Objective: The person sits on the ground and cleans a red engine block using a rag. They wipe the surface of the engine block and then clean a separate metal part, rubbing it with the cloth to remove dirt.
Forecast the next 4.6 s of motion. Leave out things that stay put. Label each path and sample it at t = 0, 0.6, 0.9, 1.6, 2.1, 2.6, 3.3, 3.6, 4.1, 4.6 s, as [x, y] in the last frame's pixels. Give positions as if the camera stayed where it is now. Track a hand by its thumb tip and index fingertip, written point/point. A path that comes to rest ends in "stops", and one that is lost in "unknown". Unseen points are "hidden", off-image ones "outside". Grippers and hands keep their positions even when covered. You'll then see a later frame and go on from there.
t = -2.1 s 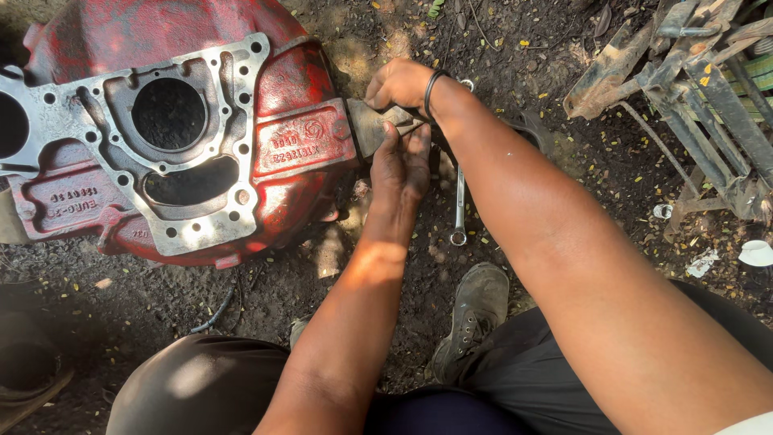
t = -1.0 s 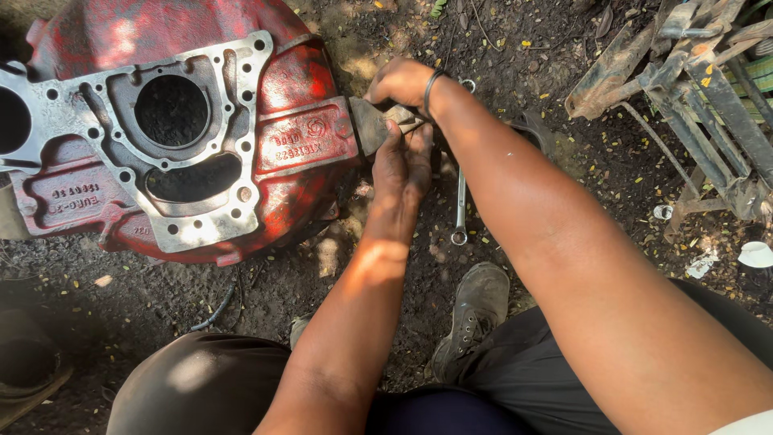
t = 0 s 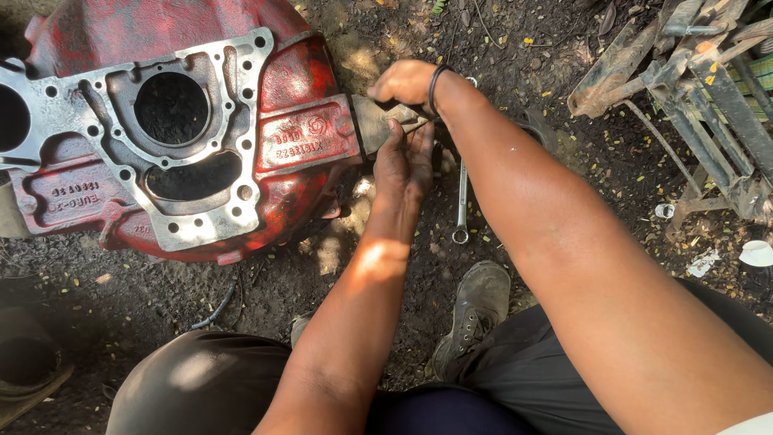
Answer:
small dark steel bolt: hidden hidden hidden hidden hidden [424, 146] [390, 167] [386, 177] hidden hidden
left hand: [391, 120]/[405, 117] [392, 121]/[405, 117] [390, 120]/[403, 116] [389, 118]/[402, 118] [387, 120]/[405, 115] [406, 174]/[400, 183] [391, 174]/[392, 168] [387, 177]/[383, 172] [391, 200]/[383, 191] [388, 206]/[380, 203]
right hand: [372, 99]/[371, 94] [381, 106]/[373, 99] [379, 106]/[373, 102] [376, 97]/[375, 96] [447, 82]/[447, 90] [425, 161]/[439, 154] [402, 152]/[399, 160] [403, 158]/[403, 158] [395, 144]/[403, 145] [395, 146]/[401, 146]

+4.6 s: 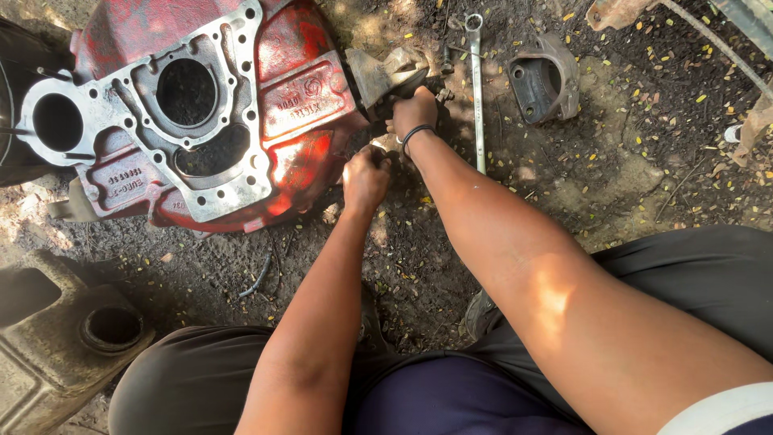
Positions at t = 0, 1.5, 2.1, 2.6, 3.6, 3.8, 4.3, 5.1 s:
left hand: [387, 160]/[380, 158] [305, 58]/[298, 56] [319, 62]/[304, 61] [317, 61]/[305, 62] [317, 62]/[298, 58] [318, 61]/[302, 60] stops
right hand: [393, 98]/[400, 97] [391, 100]/[385, 109] [396, 103]/[389, 103] [394, 103]/[385, 103] [393, 113]/[391, 122] [394, 109]/[387, 106] [394, 115]/[394, 120] [448, 103]/[453, 83]

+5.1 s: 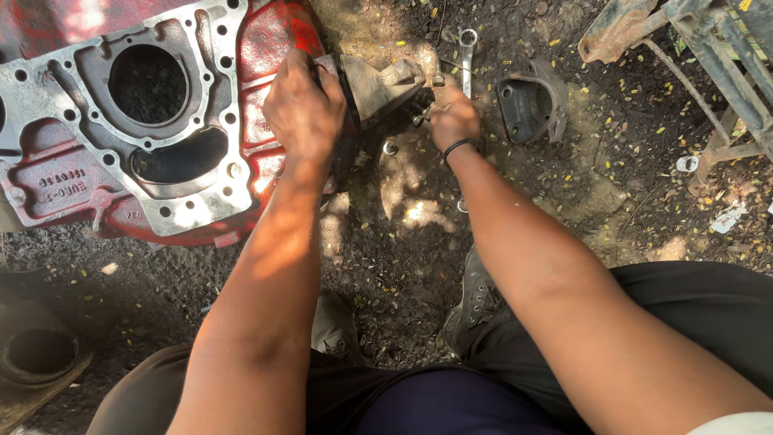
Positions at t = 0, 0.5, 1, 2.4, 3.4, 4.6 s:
left hand: [321, 68]/[307, 67] [321, 67]/[303, 63] [316, 70]/[307, 68] [316, 64]/[303, 48] stops
right hand: [439, 112]/[445, 92] [434, 103]/[440, 94] [437, 86]/[438, 87] [375, 81]/[358, 72] [377, 83]/[374, 77] [377, 81]/[368, 80]

